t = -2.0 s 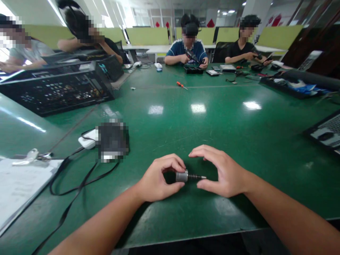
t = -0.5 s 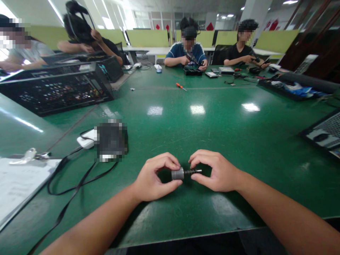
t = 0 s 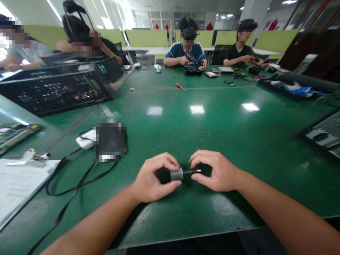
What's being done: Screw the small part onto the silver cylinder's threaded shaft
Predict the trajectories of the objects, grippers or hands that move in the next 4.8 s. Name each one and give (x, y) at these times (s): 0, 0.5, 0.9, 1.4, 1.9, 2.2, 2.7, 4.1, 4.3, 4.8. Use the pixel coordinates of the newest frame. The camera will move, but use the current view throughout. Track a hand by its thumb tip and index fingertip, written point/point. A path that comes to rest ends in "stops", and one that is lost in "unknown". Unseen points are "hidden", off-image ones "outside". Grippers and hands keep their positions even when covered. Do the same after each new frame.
silver cylinder with shaft: (178, 174) (178, 174) (177, 173) (177, 173) (176, 173) (175, 172) (173, 172) (184, 108) (183, 108) (189, 117)
small black coil spring: (189, 172) (190, 171) (195, 169) (196, 169) (197, 168) (198, 167) (202, 164) (194, 107) (192, 107) (195, 116)
left hand: (180, 181)/(176, 175) (180, 181)/(176, 175) (179, 180)/(175, 174) (178, 180)/(175, 174) (178, 179)/(174, 173) (177, 179)/(173, 173) (174, 178)/(171, 172) (186, 110)/(184, 105) (186, 110)/(184, 105) (193, 122)/(189, 116)
right hand: (193, 178)/(193, 172) (194, 176)/(194, 172) (196, 175)/(196, 171) (197, 174)/(197, 170) (197, 174)/(197, 169) (198, 172)/(198, 168) (203, 169)/(202, 164) (194, 104)/(196, 104) (193, 105)/(194, 105) (194, 107)/(195, 105)

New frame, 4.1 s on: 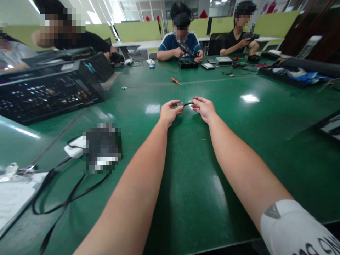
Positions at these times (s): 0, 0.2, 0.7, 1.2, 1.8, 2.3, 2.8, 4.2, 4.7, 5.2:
silver cylinder with shaft: (181, 105) (180, 105) (187, 115) (183, 199) (183, 192) (182, 193) (182, 193) (181, 191) (179, 190) (178, 188)
small black coil spring: (191, 103) (190, 103) (193, 113) (194, 200) (194, 187) (194, 189) (194, 188) (201, 185) (202, 182) (204, 179)
left hand: (183, 107)/(180, 101) (183, 107)/(180, 101) (191, 120)/(187, 114) (184, 207)/(182, 201) (186, 202)/(182, 194) (186, 204)/(182, 196) (185, 203)/(182, 194) (184, 200)/(180, 193) (183, 198)/(177, 191) (181, 196)/(176, 190)
right hand: (191, 100)/(193, 99) (190, 101)/(192, 100) (191, 103)/(193, 100) (197, 183)/(191, 173) (195, 197)/(193, 189) (197, 196)/(196, 191) (197, 194)/(197, 189) (201, 189)/(201, 187) (202, 188)/(202, 186) (204, 186)/(204, 183)

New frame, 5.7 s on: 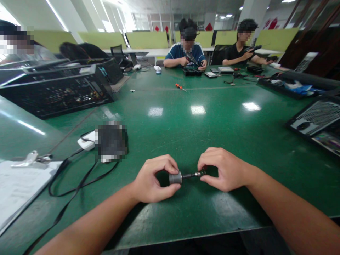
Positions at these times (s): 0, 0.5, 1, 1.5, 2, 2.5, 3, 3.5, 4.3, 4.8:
silver cylinder with shaft: (177, 178) (174, 171) (166, 107) (184, 108) (185, 112) (185, 120) (182, 170) (184, 172) stops
small black coil spring: (202, 173) (209, 160) (207, 109) (194, 106) (190, 111) (190, 117) (192, 168) (193, 171) stops
left hand: (179, 185)/(175, 179) (175, 178)/(171, 172) (171, 105)/(169, 103) (185, 108)/(184, 104) (187, 110)/(185, 109) (187, 122)/(181, 119) (184, 178)/(181, 172) (186, 179)/(183, 173) stops
right hand: (203, 178)/(202, 175) (210, 165)/(209, 162) (205, 106)/(208, 105) (194, 106)/(195, 102) (188, 111)/(191, 109) (202, 108)/(199, 112) (199, 182)/(191, 166) (195, 177)/(193, 171) (196, 176)/(196, 172) (197, 175)/(197, 172)

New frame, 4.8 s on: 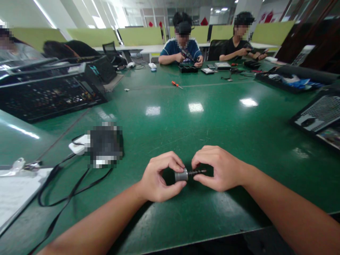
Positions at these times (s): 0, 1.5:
small black coil spring: (195, 172) (201, 167)

